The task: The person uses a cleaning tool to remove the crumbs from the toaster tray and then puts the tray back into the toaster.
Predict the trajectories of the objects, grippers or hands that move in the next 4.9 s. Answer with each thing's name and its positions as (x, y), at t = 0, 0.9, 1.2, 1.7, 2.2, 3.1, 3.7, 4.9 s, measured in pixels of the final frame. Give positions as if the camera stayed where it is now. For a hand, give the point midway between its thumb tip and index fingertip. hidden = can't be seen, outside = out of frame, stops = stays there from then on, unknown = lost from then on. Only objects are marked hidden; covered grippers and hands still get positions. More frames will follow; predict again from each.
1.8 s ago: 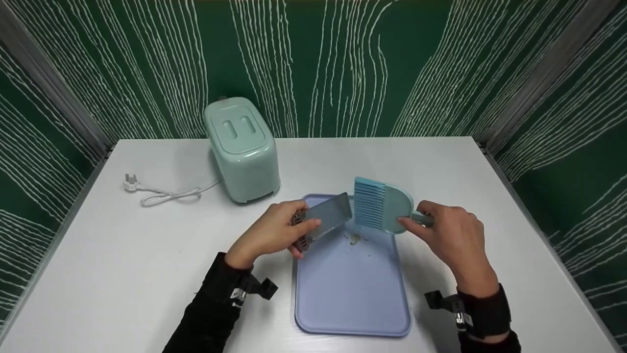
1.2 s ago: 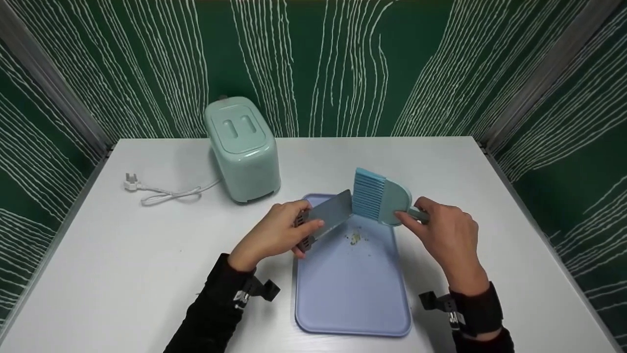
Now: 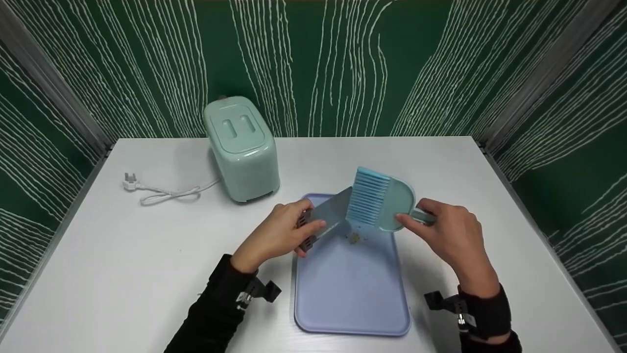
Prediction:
small teal hand brush: (386, 203) (388, 194) (386, 195) (379, 202) (364, 214) (373, 238) (354, 250) (372, 236)
right hand: (420, 219) (424, 211) (421, 211) (414, 217) (402, 225) (406, 247) (392, 258) (408, 245)

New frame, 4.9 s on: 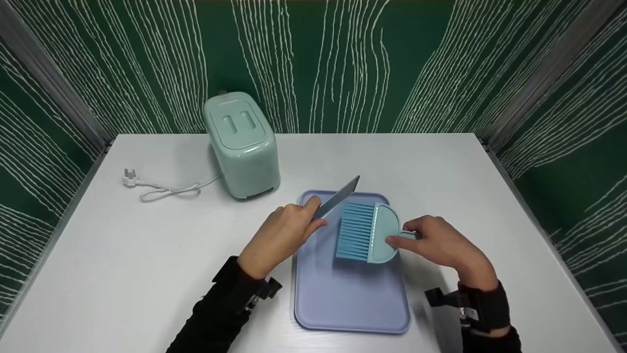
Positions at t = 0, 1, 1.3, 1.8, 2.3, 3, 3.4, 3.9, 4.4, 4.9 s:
gray metal crumb tray: (334, 201) (334, 202) (334, 202) (336, 201) (337, 202) (337, 200) (324, 212) (323, 215) (332, 205) (333, 201)
small teal hand brush: (373, 233) (377, 229) (378, 219) (377, 230) (380, 219) (375, 235) (370, 209) (367, 207) (380, 201) (394, 197)
right hand: (409, 243) (416, 238) (411, 231) (415, 238) (411, 230) (413, 243) (407, 223) (401, 219) (416, 217) (426, 214)

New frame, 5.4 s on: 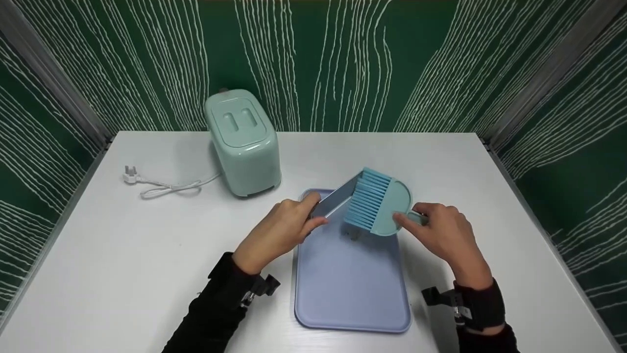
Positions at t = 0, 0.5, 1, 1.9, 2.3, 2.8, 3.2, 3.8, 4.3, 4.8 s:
small teal hand brush: (383, 205) (386, 219) (381, 212) (387, 216) (398, 204) (422, 193) (436, 197) (439, 208) stops
right hand: (416, 220) (417, 224) (416, 226) (417, 224) (431, 218) (452, 211) (463, 216) (466, 225) stops

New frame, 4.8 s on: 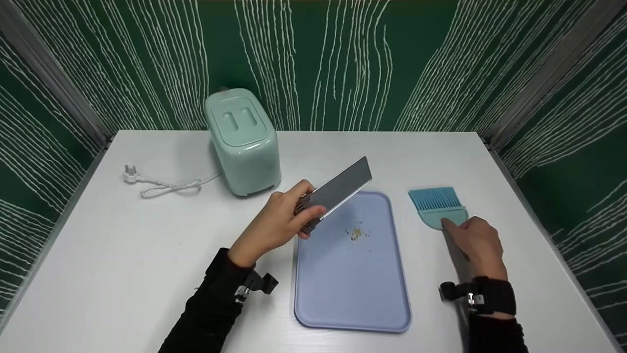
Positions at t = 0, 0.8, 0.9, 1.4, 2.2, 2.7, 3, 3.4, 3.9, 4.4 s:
gray metal crumb tray: (337, 190) (335, 182) (335, 180) (334, 175) (349, 186) (357, 192) (357, 192) (358, 192) (356, 192) (347, 199)
left hand: (333, 207) (334, 198) (333, 197) (333, 191) (352, 201) (358, 210) (361, 212) (363, 214) (356, 205) (324, 175)
right hand: (463, 228) (459, 212) (458, 208) (449, 194) (380, 202) (358, 210) (358, 214) (360, 214) (358, 214) (353, 221)

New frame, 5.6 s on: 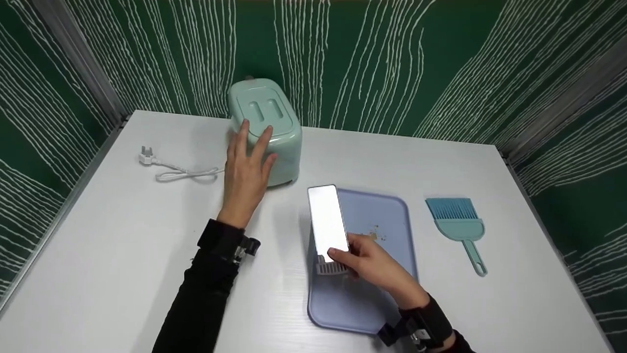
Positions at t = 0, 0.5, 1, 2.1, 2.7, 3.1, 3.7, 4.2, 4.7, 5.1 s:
gray metal crumb tray: (328, 227) (299, 231) (287, 222) (282, 211) (279, 204) (280, 203) (280, 201) (280, 199) stops
right hand: (340, 252) (316, 251) (301, 238) (298, 221) (293, 214) (294, 213) (295, 210) (298, 204) (298, 195) (298, 193)

